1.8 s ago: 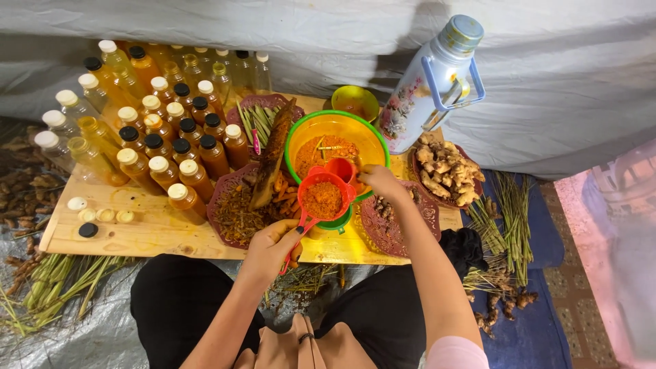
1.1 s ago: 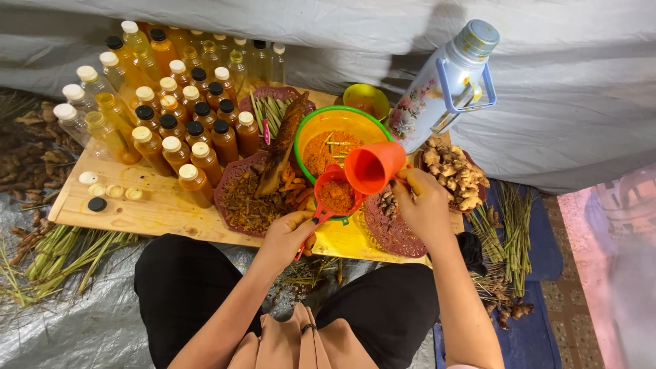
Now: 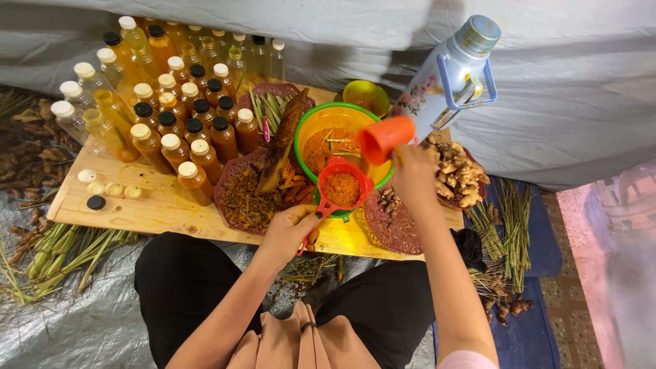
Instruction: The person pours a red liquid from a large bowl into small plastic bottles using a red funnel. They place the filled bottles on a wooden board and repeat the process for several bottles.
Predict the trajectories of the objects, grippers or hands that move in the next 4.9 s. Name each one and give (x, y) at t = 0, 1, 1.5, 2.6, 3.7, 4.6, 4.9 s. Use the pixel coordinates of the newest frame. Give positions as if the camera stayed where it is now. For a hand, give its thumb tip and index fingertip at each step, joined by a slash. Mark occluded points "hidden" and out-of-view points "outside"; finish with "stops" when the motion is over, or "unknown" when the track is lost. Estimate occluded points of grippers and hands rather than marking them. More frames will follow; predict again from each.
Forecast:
red plastic strainer: (341, 189) (333, 188) (333, 185) stops
orange-red plastic cup: (385, 138) (359, 154) (343, 163) (372, 154) (358, 152) (347, 158) (368, 147)
left hand: (319, 216)/(326, 214) (303, 219)/(314, 215) (307, 213)/(315, 211) (314, 212)/(321, 211) (306, 215)/(313, 212) (302, 213)/(310, 209) (308, 213)/(314, 210)
right hand: (397, 152)/(393, 152) (367, 155)/(369, 154) (359, 169)/(357, 171) (390, 175)/(385, 174) (369, 158)/(364, 158) (367, 167)/(363, 167) (392, 161)/(387, 158)

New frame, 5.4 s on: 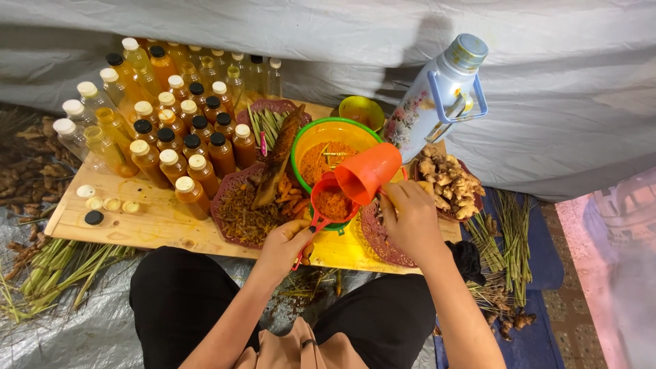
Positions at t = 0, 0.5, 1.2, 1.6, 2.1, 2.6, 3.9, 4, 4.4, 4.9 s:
red plastic strainer: (332, 203) (331, 204) (336, 199) (342, 182) (335, 150) (338, 153) (340, 158) (341, 156) (327, 139) (324, 157)
orange-red plastic cup: (368, 172) (357, 170) (384, 160) (386, 151) (357, 124) (352, 134) (352, 140) (354, 136) (393, 133) (395, 138)
left hand: (313, 231)/(319, 228) (311, 229)/(317, 226) (312, 226)/(319, 222) (317, 209)/(322, 207) (317, 161)/(320, 163) (329, 154)/(316, 170) (325, 166)/(329, 172) (325, 165)/(329, 169) (306, 170)/(314, 157) (291, 187)/(309, 169)
right hand: (385, 193)/(380, 190) (379, 198)/(371, 197) (401, 176)/(398, 179) (401, 167)/(398, 176) (382, 137)/(379, 141) (370, 150)/(365, 158) (366, 153)/(362, 159) (367, 153)/(364, 157) (402, 153)/(395, 158) (405, 157)/(396, 160)

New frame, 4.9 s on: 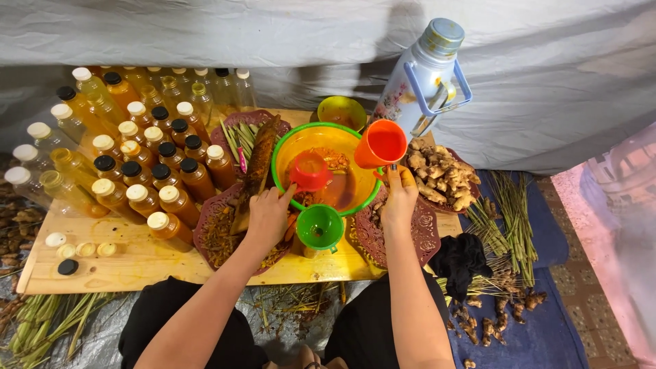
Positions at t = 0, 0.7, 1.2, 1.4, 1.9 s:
red plastic strainer: (310, 171) (307, 130) (350, 162) (402, 173) (428, 216)
orange-red plastic cup: (380, 145) (347, 158) (352, 172) (393, 185) (420, 226)
left hand: (278, 207)/(295, 186) (281, 174)/(293, 165) (302, 185)/(307, 179) (289, 189)/(294, 182) (282, 243)/(288, 217)
right hand: (393, 163)/(385, 168) (364, 176)/(360, 176) (367, 182)/(362, 177) (418, 194)/(412, 186) (440, 234)/(431, 236)

